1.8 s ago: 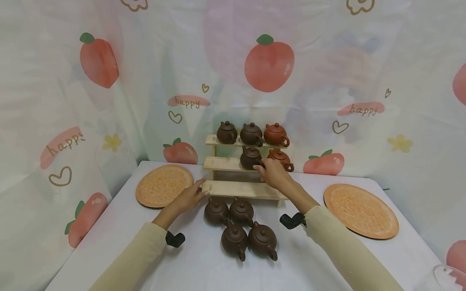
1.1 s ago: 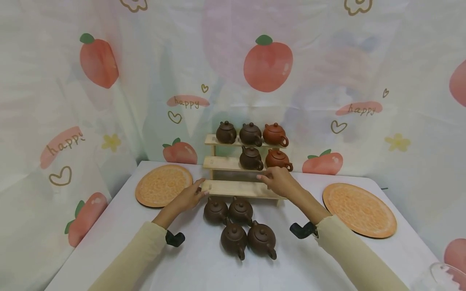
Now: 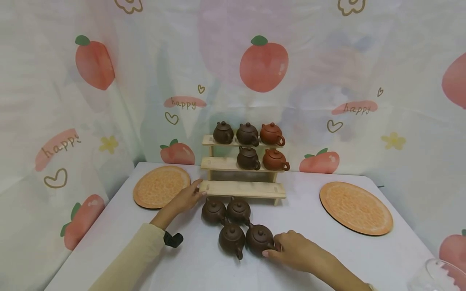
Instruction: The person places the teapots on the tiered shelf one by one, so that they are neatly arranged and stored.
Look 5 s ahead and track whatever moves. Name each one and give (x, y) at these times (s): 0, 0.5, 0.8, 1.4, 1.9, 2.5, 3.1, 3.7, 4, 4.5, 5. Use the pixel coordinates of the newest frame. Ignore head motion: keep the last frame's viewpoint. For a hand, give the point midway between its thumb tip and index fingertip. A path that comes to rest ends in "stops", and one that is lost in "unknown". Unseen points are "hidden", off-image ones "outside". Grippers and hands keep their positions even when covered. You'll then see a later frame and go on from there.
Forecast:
dark brown clay teapot: (259, 240) (261, 240) (268, 235) (270, 229) (266, 213) (247, 192) (224, 164) (221, 159) stops
right hand: (279, 254) (280, 254) (286, 250) (288, 243) (285, 225) (265, 204) (240, 177) (234, 168) (235, 166) (234, 168) (244, 190)

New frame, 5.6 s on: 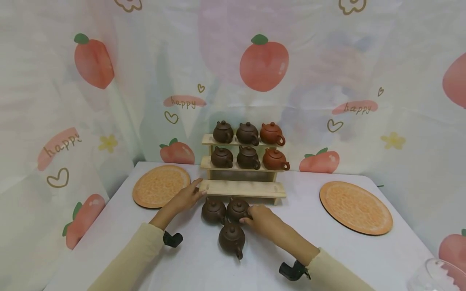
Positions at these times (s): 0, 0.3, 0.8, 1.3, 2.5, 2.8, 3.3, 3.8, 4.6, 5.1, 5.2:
dark brown clay teapot: (237, 210) (245, 213) (247, 214) (261, 218) (278, 193) (276, 186) stops
right hand: (254, 223) (261, 225) (265, 227) (280, 231) (294, 207) (292, 199) (291, 197) (293, 206) (248, 259) (255, 248) (255, 248)

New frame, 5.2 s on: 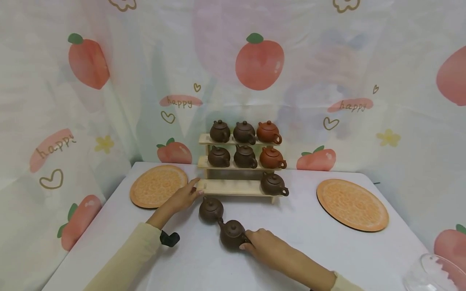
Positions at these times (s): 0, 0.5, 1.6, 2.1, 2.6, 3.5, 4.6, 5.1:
dark brown clay teapot: (233, 234) (247, 226) (247, 195) (245, 184) stops
right hand: (253, 247) (265, 238) (265, 208) (261, 196) (260, 195) (266, 203) (229, 223) (232, 226)

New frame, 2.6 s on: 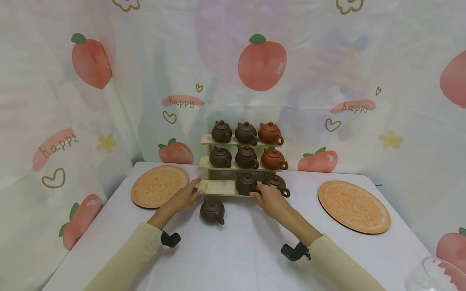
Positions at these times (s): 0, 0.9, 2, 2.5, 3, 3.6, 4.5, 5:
dark brown clay teapot: (212, 211) (212, 211) (212, 212) (215, 214) (221, 216) (225, 216) (223, 201) (220, 191)
right hand: (262, 195) (267, 204) (229, 224) (233, 227) (240, 226) (245, 227) (242, 213) (236, 203)

